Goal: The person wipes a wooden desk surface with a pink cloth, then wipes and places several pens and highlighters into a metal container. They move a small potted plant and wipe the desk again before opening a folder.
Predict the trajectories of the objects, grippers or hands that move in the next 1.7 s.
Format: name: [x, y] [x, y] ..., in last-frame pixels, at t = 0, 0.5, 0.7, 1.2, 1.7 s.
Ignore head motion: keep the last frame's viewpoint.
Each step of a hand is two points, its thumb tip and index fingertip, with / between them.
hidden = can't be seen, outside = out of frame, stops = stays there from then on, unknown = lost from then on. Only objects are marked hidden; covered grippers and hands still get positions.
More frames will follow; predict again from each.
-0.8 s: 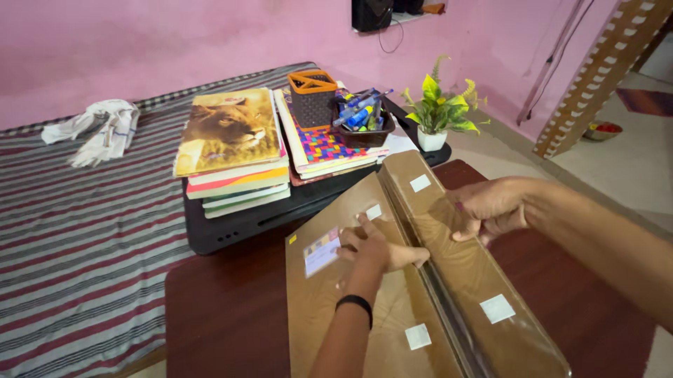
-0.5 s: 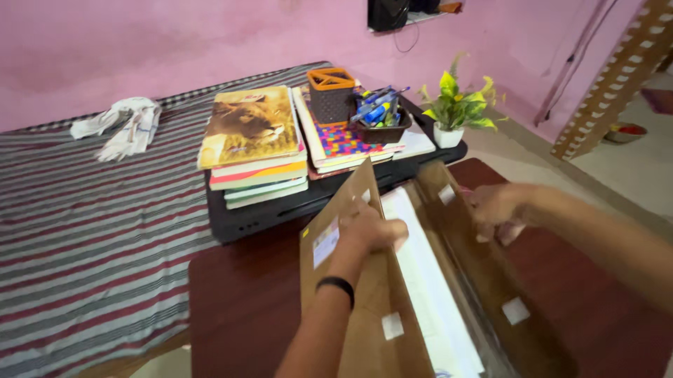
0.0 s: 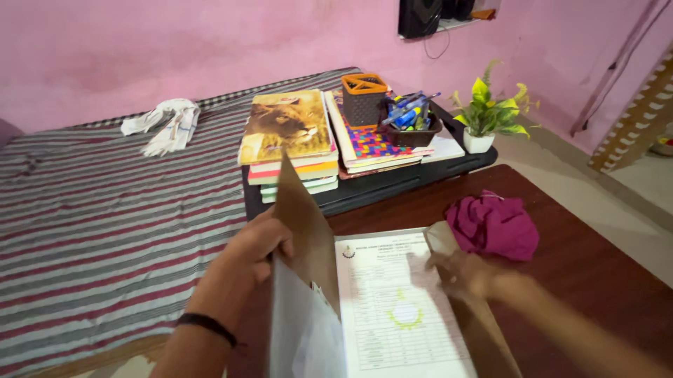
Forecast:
brown document folder: [363, 289] [363, 308] [367, 306] [369, 307] [355, 296]
stack of white printed documents: [400, 305] [400, 305] [400, 305] [400, 305] [428, 286]
left hand: [289, 242]/[299, 213] [288, 256]/[265, 187] [290, 253]/[276, 197] [297, 255]/[291, 221] [342, 246]/[326, 224]
right hand: [438, 290]/[429, 271] [469, 320]/[456, 285] [524, 295]/[508, 273] [496, 314]/[499, 296] [449, 268]/[459, 270]

